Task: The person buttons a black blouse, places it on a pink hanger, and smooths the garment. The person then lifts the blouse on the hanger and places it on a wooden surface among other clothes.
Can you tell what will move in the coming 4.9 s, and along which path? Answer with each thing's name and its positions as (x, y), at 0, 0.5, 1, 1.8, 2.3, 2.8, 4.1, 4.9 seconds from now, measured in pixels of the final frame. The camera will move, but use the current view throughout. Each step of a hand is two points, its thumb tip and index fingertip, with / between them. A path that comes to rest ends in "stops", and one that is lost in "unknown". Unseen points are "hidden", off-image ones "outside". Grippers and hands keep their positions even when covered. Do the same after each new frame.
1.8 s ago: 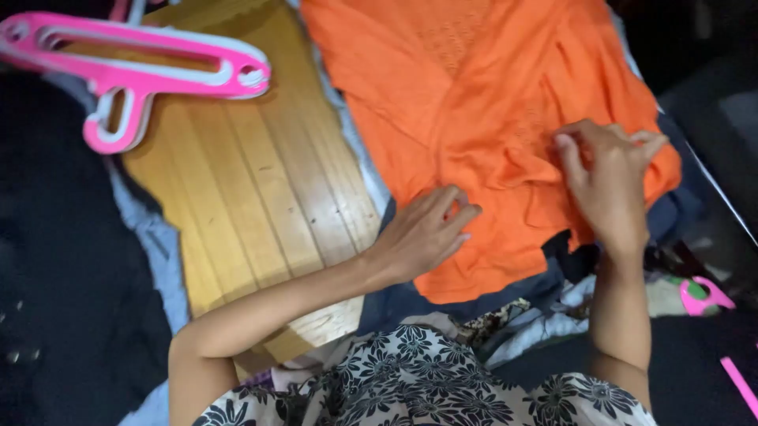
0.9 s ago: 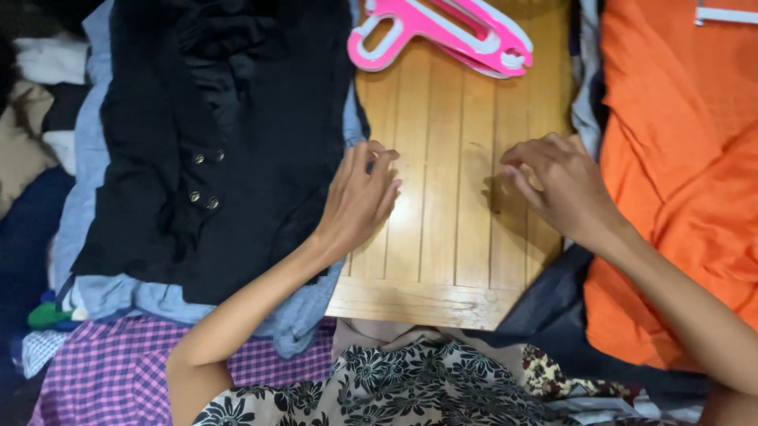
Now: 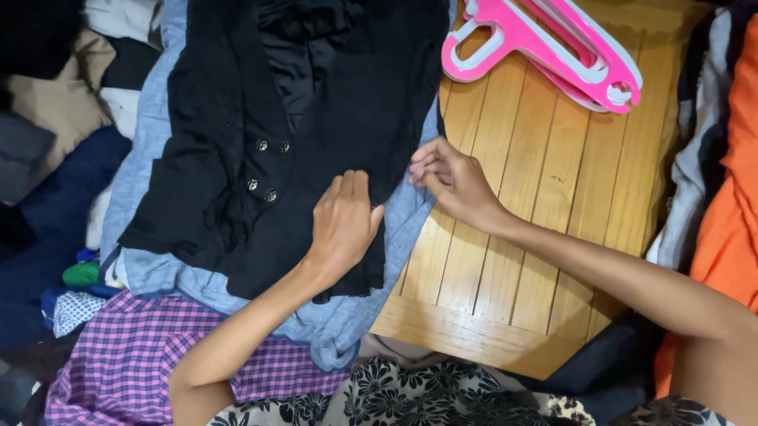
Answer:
black buttoned blouse: (290, 136) (301, 144) (352, 163) (500, 228) (490, 231) (480, 232) (491, 261) (491, 259)
pink plastic hanger: (533, 38) (533, 38) (533, 38) (533, 38) (533, 38) (552, 28) (534, 19) (518, 13)
stack of pink and white hangers: (542, 41) (542, 41) (542, 41) (542, 41) (542, 41) (551, 18) (541, 14) (530, 5)
left hand: (380, 209)/(364, 183) (395, 209)/(402, 172) (470, 230)/(468, 248) (623, 339)/(609, 312) (454, 102)/(463, 82) (413, 73)/(405, 85) (483, 132)/(487, 149) (485, 133)/(488, 150)
right hand: (427, 176)/(414, 157) (376, 107)/(397, 83) (428, 127)/(451, 46) (608, 217)/(606, 163) (591, 119)/(607, 92) (560, 75)/(558, 30) (522, 51)/(535, 13) (505, 54)/(539, 52)

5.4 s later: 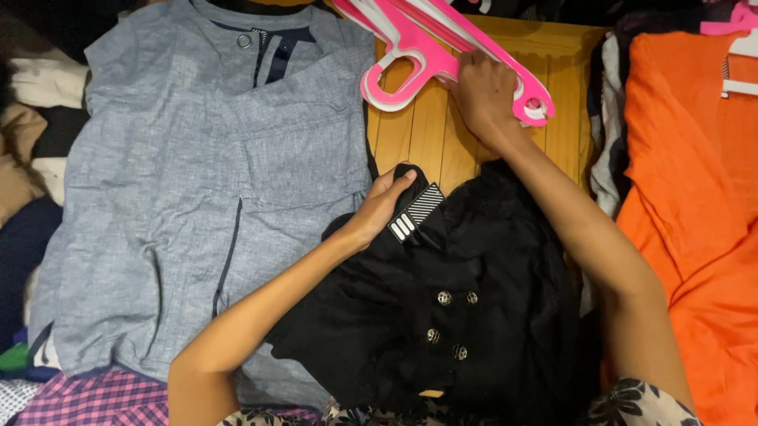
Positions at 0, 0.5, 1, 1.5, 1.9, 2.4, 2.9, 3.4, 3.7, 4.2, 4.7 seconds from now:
black buttoned blouse: (444, 290) (453, 285) (460, 264) (457, 249) (454, 244) (456, 233) stops
pink plastic hanger: (436, 50) (518, 107) stops
stack of pink and white hangers: (441, 47) (430, 98) stops
left hand: (415, 171)/(420, 185) (387, 154)/(397, 157) (359, 124)/(341, 100) (468, 298)/(468, 261) (433, 249)/(460, 217) (467, 260)/(461, 248) (472, 258)/(459, 250) (472, 252)/(463, 247) (465, 249)/(456, 247) (467, 249)/(461, 247) (471, 255)/(465, 234)
right hand: (433, 76)/(469, 70) (514, 205)/(489, 190) (580, 142)/(595, 123) (507, 279)/(501, 231) (512, 219)/(503, 219) (476, 260)/(475, 235) (473, 256)/(475, 247) (476, 246)/(474, 244) (482, 240)/(477, 242) (478, 245)/(474, 247) (470, 256)/(476, 245)

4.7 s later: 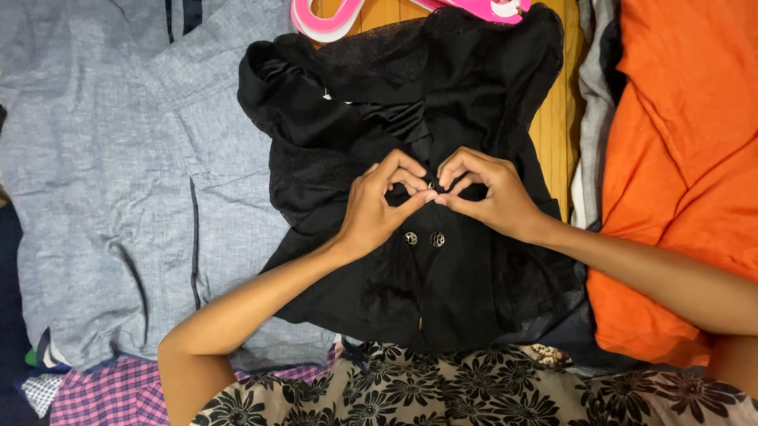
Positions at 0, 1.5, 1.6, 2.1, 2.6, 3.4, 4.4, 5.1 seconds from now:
black buttoned blouse: (417, 175) (419, 175) (419, 175) (420, 175) (421, 175) (422, 175) (414, 160) (412, 164)
left hand: (435, 196)/(424, 175) (430, 197)/(425, 186) (431, 195)/(428, 183) (433, 196)/(432, 194) (438, 201)/(434, 189) (432, 192)/(432, 185) (430, 196)/(426, 192) (432, 201)/(428, 201)
right hand: (438, 197)/(442, 184) (438, 193)/(434, 185) (438, 191)/(436, 184) (446, 194)/(443, 187) (444, 192)/(438, 181) (442, 196)/(446, 183) (440, 192)/(454, 187) (445, 190)/(455, 192)

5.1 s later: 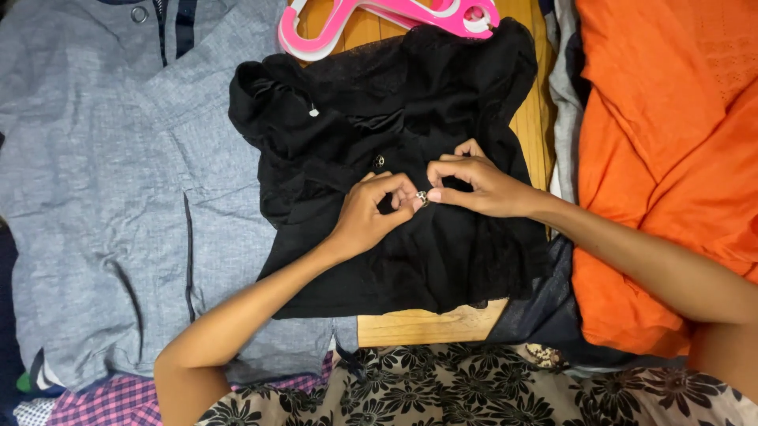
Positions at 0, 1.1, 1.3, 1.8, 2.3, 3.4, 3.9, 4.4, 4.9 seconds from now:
left hand: (418, 206)/(413, 207) (417, 198)/(411, 197) (419, 201)/(414, 199) (427, 211)/(414, 202) (428, 209)/(426, 203) (426, 210)/(415, 204) (419, 202)/(408, 201) (349, 175)/(361, 174) (303, 117)/(328, 132)
right hand: (429, 195)/(440, 197) (426, 195)/(428, 194) (428, 198)/(428, 185) (429, 206)/(424, 173) (434, 208)/(431, 178) (431, 208)/(426, 185) (431, 210)/(424, 199) (454, 161)/(444, 154) (552, 71)/(556, 74)

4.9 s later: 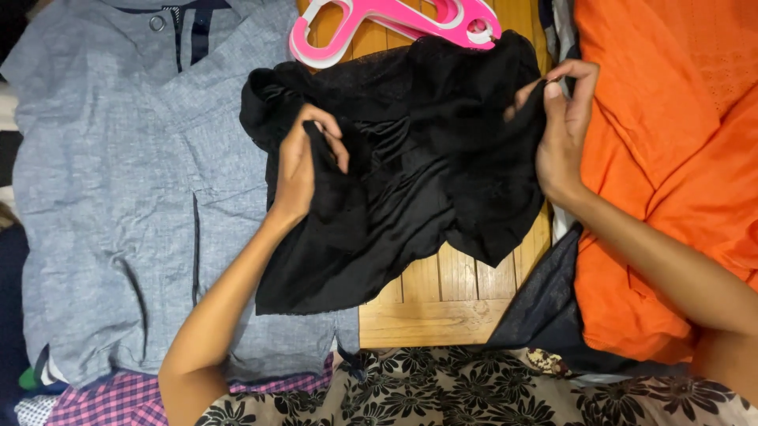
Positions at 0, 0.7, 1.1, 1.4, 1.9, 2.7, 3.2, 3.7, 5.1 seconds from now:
black buttoned blouse: (400, 166) (415, 194) (412, 197) (411, 193) (411, 193) (423, 182) (414, 176) (421, 177) (418, 198)
left hand: (313, 121)/(335, 136) (373, 252)/(353, 269) (365, 179)/(374, 164) (335, 135)/(326, 98) (317, 140)/(303, 107) (260, 119)/(269, 138) (306, 113)/(280, 77) (375, 275)/(389, 240) (332, 156)/(323, 109)
right hand: (550, 81)/(554, 83) (504, 240)/(515, 226) (454, 189)/(451, 167) (455, 178)/(440, 137) (482, 117)/(499, 117) (612, 54)/outside (527, 98)/(504, 83) (519, 219)/(503, 207) (449, 72)/(446, 61)

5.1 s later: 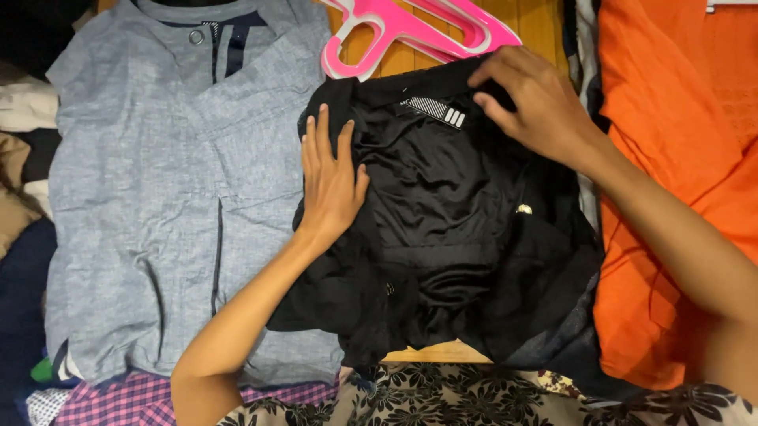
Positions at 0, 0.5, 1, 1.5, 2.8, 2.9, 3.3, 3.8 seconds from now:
pink plastic hanger: (412, 26) (410, 24) (433, 6) (505, 9) (443, 124) (438, 122) (430, 130) (424, 132)
left hand: (356, 168)/(351, 123) (360, 167)/(339, 118) (362, 165)/(340, 118) (360, 147)/(340, 116) (357, 201)/(388, 130) (357, 199)/(386, 132) (349, 138)/(329, 102) (344, 129)/(327, 128)
right hand: (478, 94)/(476, 84) (455, 45)/(457, 31) (481, 24)/(477, 11) (539, 12)/(545, 14) (510, 131)/(508, 138) (506, 130)/(504, 139) (502, 128)/(501, 139) (528, 100)/(513, 97)

